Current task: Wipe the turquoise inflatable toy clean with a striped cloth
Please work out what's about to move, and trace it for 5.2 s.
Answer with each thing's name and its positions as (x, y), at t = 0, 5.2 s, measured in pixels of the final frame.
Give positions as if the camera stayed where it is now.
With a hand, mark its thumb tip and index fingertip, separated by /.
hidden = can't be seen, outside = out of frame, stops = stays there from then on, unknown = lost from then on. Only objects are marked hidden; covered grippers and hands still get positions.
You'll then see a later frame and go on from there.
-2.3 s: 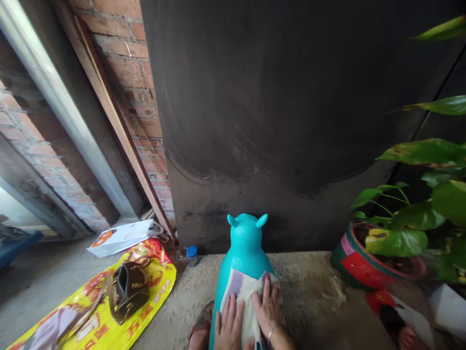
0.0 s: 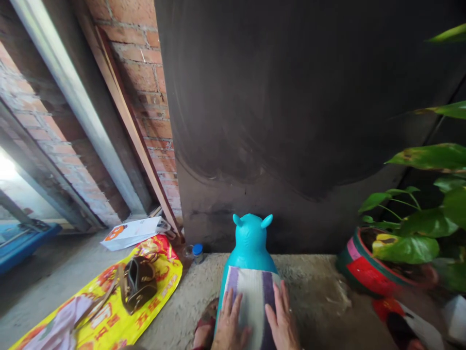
purple and white striped cloth: (253, 301) (245, 285)
left hand: (243, 332)/(238, 297) (239, 299)/(239, 291)
right hand: (270, 304)/(272, 286) (245, 287)/(243, 267)

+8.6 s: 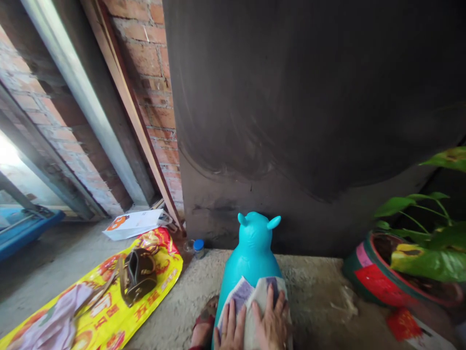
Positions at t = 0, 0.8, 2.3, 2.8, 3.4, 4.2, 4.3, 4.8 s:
purple and white striped cloth: (252, 311) (252, 310) (233, 307) (246, 319) (250, 302) (257, 328) (259, 321) (255, 282)
left hand: (248, 332)/(242, 303) (236, 325)/(233, 306) unknown
right hand: (258, 303)/(271, 288) (249, 320)/(260, 296) (221, 304)/(220, 289) (241, 342)/(239, 312) (255, 297)/(262, 277) (265, 339)/(275, 316) (272, 312)/(279, 296) (268, 266)/(273, 257)

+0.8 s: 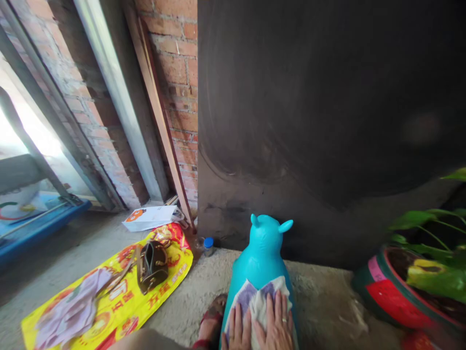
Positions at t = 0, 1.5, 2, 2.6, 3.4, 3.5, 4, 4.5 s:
purple and white striped cloth: (258, 310) (241, 303) (253, 317) (258, 302) (263, 327) (266, 321) (263, 283) (266, 313)
right hand: (255, 319)/(267, 298) (230, 299)/(229, 286) (248, 339)/(246, 310) (262, 297)/(269, 279) (271, 340)/(281, 319) (278, 314)/(286, 300) (276, 268)/(281, 260) (273, 333)/(274, 322)

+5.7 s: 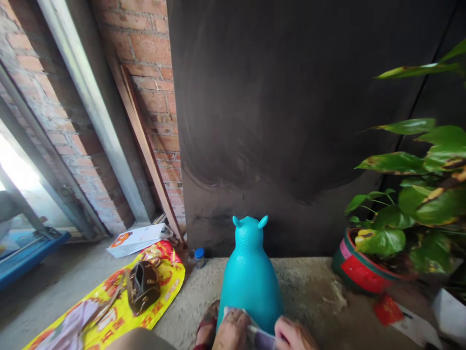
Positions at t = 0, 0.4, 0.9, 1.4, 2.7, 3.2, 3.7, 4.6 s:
purple and white striped cloth: (256, 333) (259, 325) (253, 250) (252, 295) (250, 287) (252, 295) (248, 289) (247, 295)
left hand: (243, 329)/(251, 327) (225, 314)/(236, 305) (227, 262)/(236, 256) (221, 312)/(233, 304) (255, 321)/(240, 278) (249, 337)/(239, 285) (244, 325)/(236, 274) (245, 342)/(239, 291)
right hand: (280, 332)/(280, 341) (290, 298)/(289, 306) (286, 252)/(284, 256) (279, 317)/(272, 318) (255, 280)/(262, 267) (256, 303)/(262, 289) (245, 296)/(245, 278) (240, 316)/(239, 294)

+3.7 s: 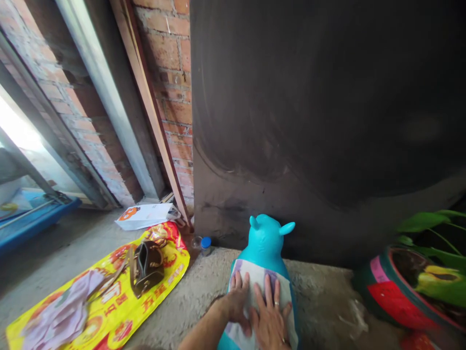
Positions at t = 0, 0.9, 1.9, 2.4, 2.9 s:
purple and white striped cloth: (258, 299) (257, 306) (252, 297) (249, 292) (253, 318)
left hand: (253, 349)/(244, 276) outside/(247, 296) unknown
right hand: (253, 306)/(255, 284) (246, 328)/(247, 302) unknown

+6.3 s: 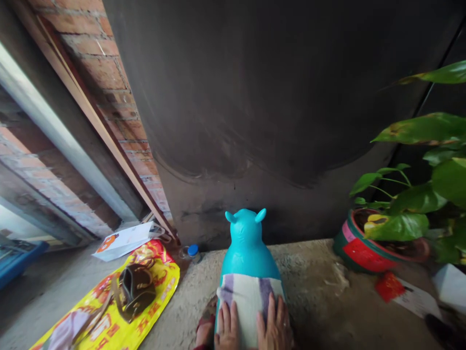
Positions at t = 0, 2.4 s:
left hand: (249, 338)/(232, 305) (241, 328)/(233, 305)
right hand: (258, 313)/(271, 293) (257, 305)/(261, 288)

